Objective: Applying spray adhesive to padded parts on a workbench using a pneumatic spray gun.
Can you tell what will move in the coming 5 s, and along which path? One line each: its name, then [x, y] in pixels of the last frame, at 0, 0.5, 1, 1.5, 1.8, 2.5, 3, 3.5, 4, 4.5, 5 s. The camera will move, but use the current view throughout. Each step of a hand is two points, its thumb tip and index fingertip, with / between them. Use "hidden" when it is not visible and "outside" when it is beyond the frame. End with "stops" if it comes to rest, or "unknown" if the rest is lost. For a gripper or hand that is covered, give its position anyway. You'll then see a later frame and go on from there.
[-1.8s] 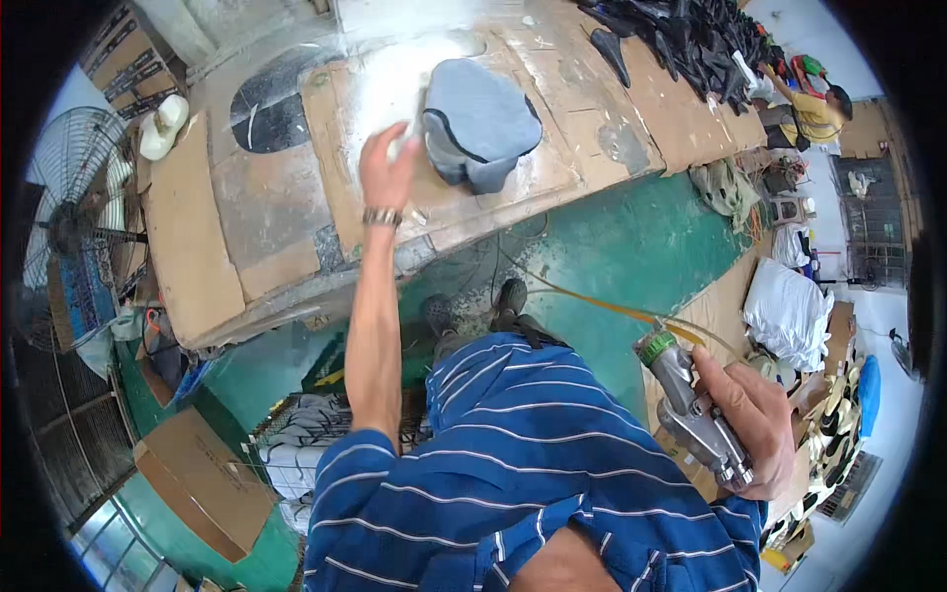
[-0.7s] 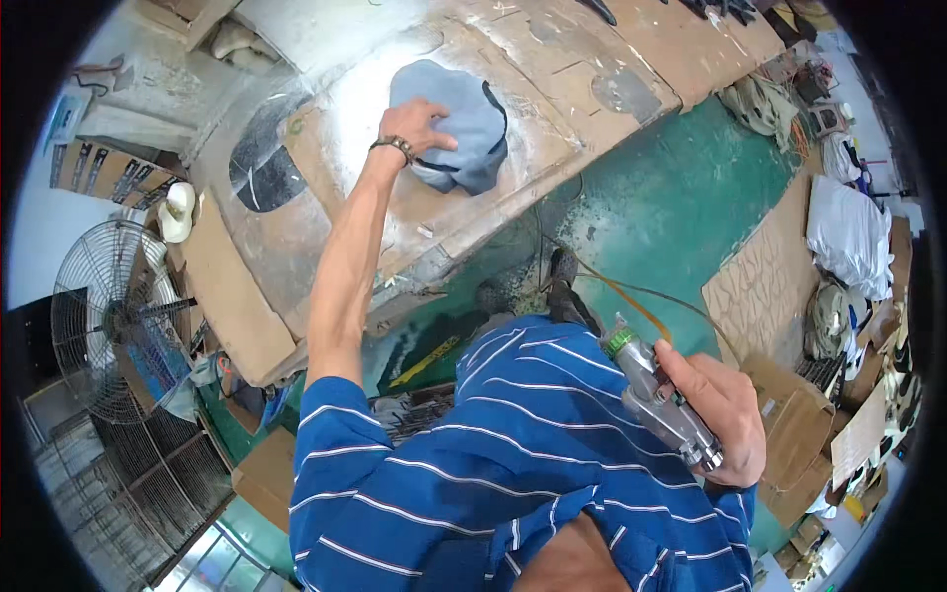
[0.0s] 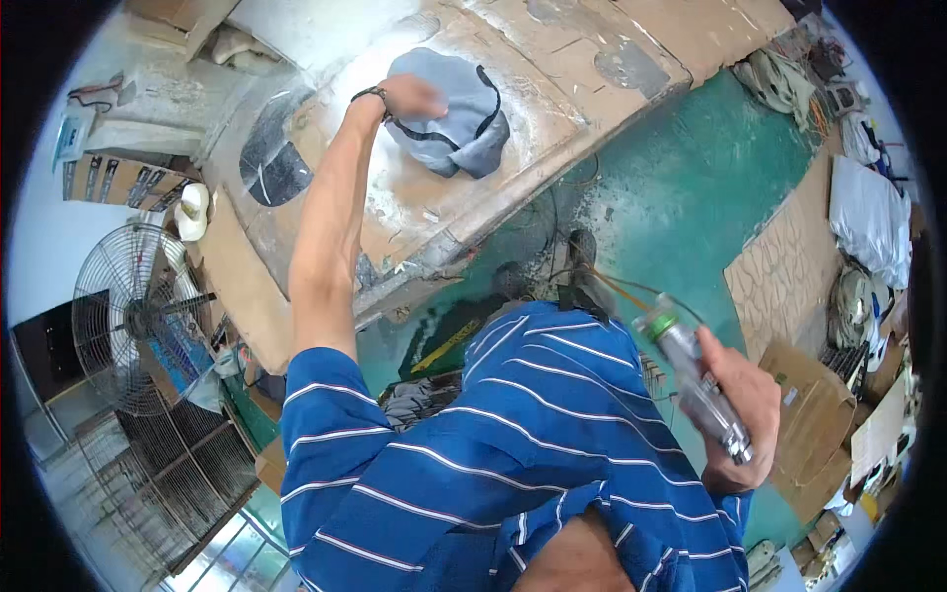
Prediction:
silver pneumatic spray gun with green collar: [698, 382] [757, 322] [780, 183] [715, 105] [729, 131] [776, 181] [796, 182] [801, 249] [800, 268] [811, 218] [776, 260]
left hand: [443, 115]/[434, 96] [366, 95]/[361, 91] [479, 359]/[483, 363] [477, 334]/[473, 331] [432, 181]/[406, 178] [397, 164]/[383, 162] [443, 277]/[443, 277] [452, 282]/[453, 284] [392, 185]/[378, 177] [424, 135]/[412, 128] [421, 105]/[410, 103]
right hand: [679, 409]/[704, 328] [760, 346]/[750, 269] [783, 217]/[761, 135] [720, 149]/[682, 65] [728, 167]/[700, 82] [780, 223]/[751, 124] [797, 220]/[775, 126] [806, 272]/[784, 188] [796, 274]/[776, 200] [810, 252]/[801, 169] [792, 297]/[764, 212]

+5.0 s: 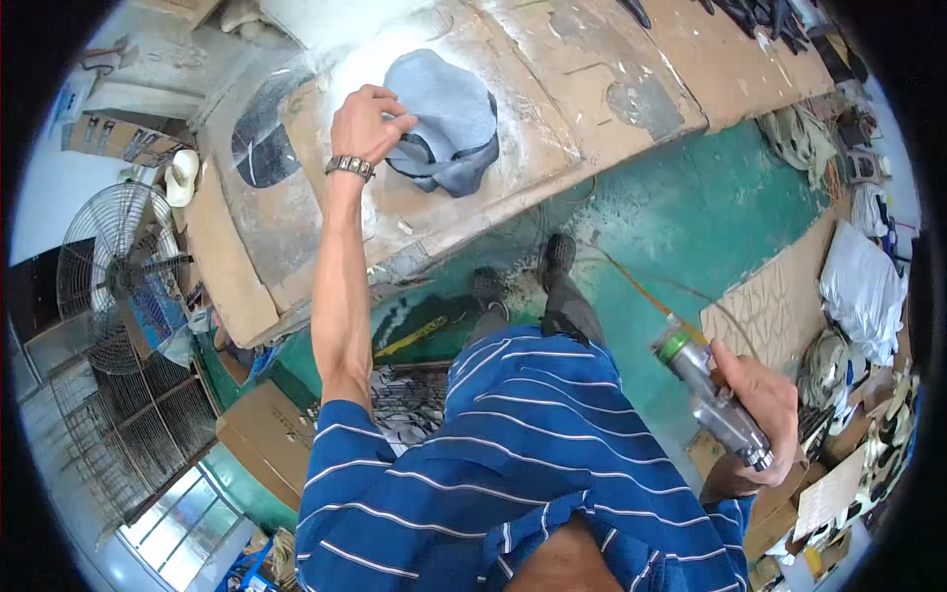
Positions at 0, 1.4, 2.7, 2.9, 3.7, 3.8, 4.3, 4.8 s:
silver pneumatic spray gun with green collar: [713, 400] [773, 285] [488, 515] [497, 539] [606, 500] [628, 497] [733, 419] [765, 316]
gray padded saddle cover: [441, 104] [554, 25] stops
left hand: [408, 120]/[398, 114] [542, 231]/[535, 225] [416, 287]/[420, 283] [372, 228]/[372, 221] [420, 133]/[412, 115] [416, 130]/[409, 113] [390, 134]/[382, 109] [424, 317]/[422, 311]
right hand: [711, 446]/[724, 340] [774, 313]/[770, 232] [512, 506]/[461, 462] [512, 537]/[489, 501] [605, 503]/[621, 454] [622, 505]/[646, 452] [727, 433]/[744, 369] [754, 350]/[761, 250]

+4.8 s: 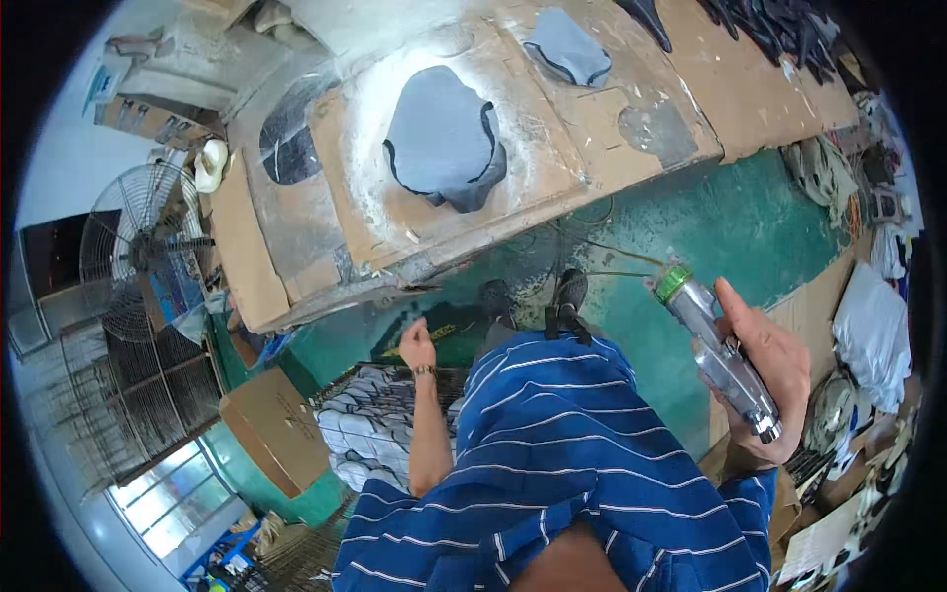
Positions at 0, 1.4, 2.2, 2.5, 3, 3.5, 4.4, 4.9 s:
silver pneumatic spray gun with green collar: [718, 351] [688, 389] [709, 407] [664, 447] [735, 353] [747, 320] [755, 336] [675, 380]
gray padded saddle cover: [440, 130] [440, 130] [441, 124] [439, 124] [515, 3] [638, 59] stops
left hand: [423, 326]/[421, 320] [437, 309]/[434, 302] [410, 167]/[401, 158] [404, 162]/[397, 155] outside [631, 88]/[614, 59] [425, 197]/[420, 137] [423, 198]/[391, 144]
right hand: [702, 385]/[719, 283] [672, 403]/[699, 316] [704, 456]/[718, 347] [659, 455]/[676, 389] [733, 394]/[745, 307] [745, 347]/[758, 282] [746, 364]/[750, 285] [658, 409]/[688, 312]

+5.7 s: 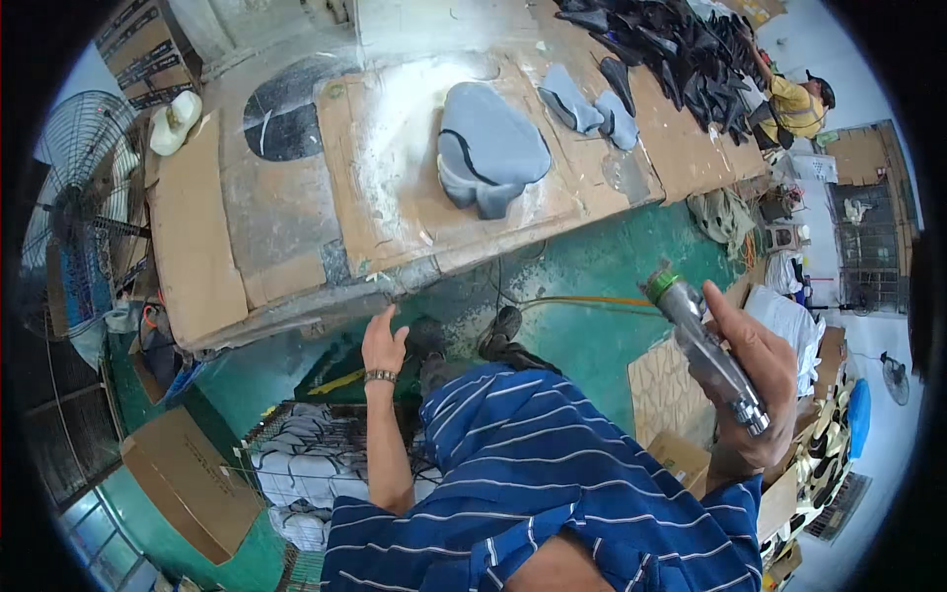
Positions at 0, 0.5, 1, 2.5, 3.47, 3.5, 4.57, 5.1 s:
silver pneumatic spray gun with green collar: [707, 351] [666, 444] [719, 398] [752, 270] [753, 309] [752, 316] [763, 314] [740, 322]
gray padded saddle cover: [493, 135] [493, 135] [493, 135] [493, 135] [493, 135] [493, 135] [517, 129] [648, 78]
left hand: [404, 329]/[391, 307] [416, 308]/[406, 288] [439, 202]/[430, 184] [408, 310]/[401, 297] [414, 302]/[407, 292] [415, 294]/[408, 284] [498, 122]/[491, 111] [661, 62]/[657, 47]
right hand: [695, 372]/[713, 286] [651, 454]/[686, 373] [703, 435]/[718, 354] [749, 291]/[745, 236] [753, 322]/[744, 276] [754, 328]/[741, 284] [750, 327]/[759, 279] [741, 348]/[744, 299]

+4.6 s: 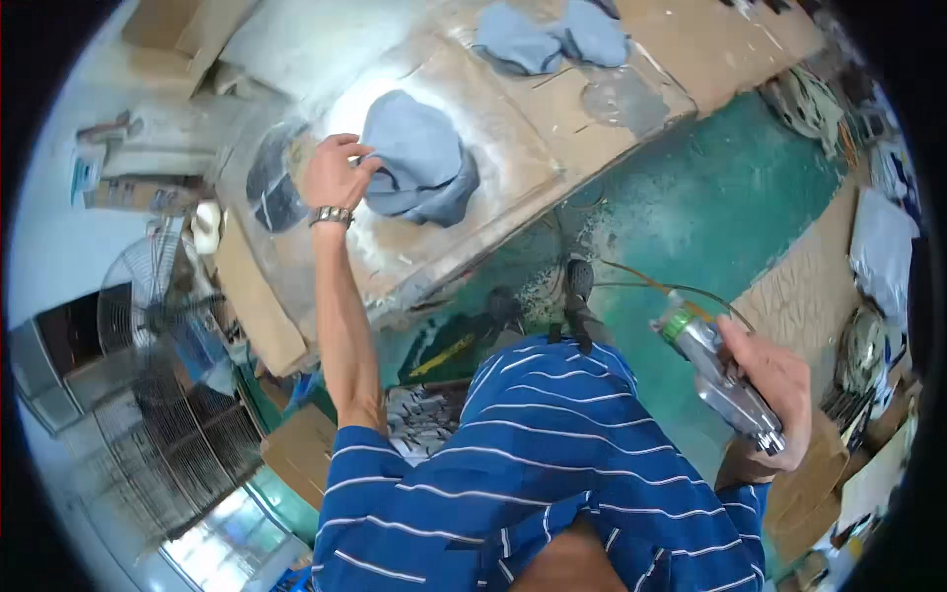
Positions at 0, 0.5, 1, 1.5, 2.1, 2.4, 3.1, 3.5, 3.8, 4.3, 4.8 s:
silver pneumatic spray gun with green collar: [722, 379] [735, 343] [754, 343] [752, 328] [729, 336] [674, 347] [411, 501] [376, 535] [441, 550] [584, 507] [671, 390]
gray padded saddle cover: [410, 144] outside [629, 33] [650, 65] stops
left hand: [365, 167]/[357, 159] outside outside [636, 111]/[619, 83] [454, 368]/[457, 376] [459, 369]/[462, 367] [445, 360]/[449, 353] [434, 341]/[436, 335] [399, 291]/[396, 283] [378, 206]/[363, 193] [375, 209]/[361, 193]
right hand: [698, 393]/[716, 311] [736, 386]/[748, 302] [749, 378]/[767, 306] [747, 360]/[765, 293] [727, 354]/[723, 274] [665, 384]/[669, 277] [434, 498]/[371, 452] [401, 539]/[342, 506] [459, 552]/[423, 518] [580, 515]/[594, 456] [654, 427]/[680, 317]

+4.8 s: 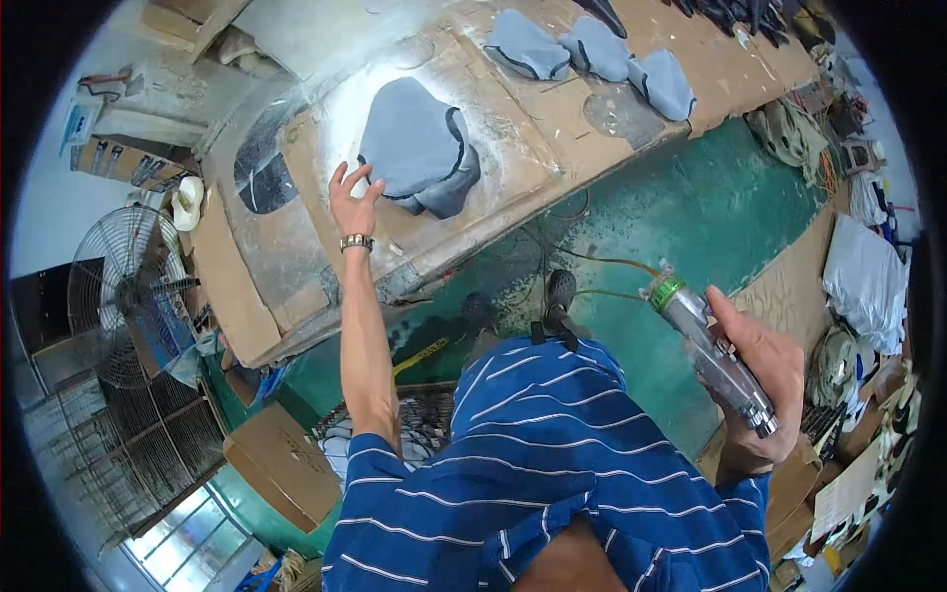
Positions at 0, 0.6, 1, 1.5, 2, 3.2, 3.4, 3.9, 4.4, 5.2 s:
silver pneumatic spray gun with green collar: [713, 355] [695, 326] [686, 328] [703, 383] [725, 381] [746, 361] [759, 356] [744, 326] [577, 380] [386, 532]
gray padded saddle cover: [411, 139] [411, 139] [411, 139] [411, 139] [413, 135] [609, 127] stops
left hand: [382, 184]/[370, 167] [393, 306]/[385, 295] [396, 295]/[390, 284] [380, 229]/[369, 217] [385, 175]/[375, 165] [594, 146]/[583, 123] [598, 169]/[597, 141] [452, 350]/[449, 346] [439, 355]/[441, 353] [416, 308]/[416, 301]
right hand: [699, 392]/[718, 288] [676, 355]/[678, 262] [666, 371]/[687, 255] [696, 390]/[691, 314] [718, 397]/[721, 317] [743, 402]/[757, 323] [758, 389]/[763, 315] [736, 350]/[740, 266] [543, 427]/[602, 274] [409, 531]/[359, 492]

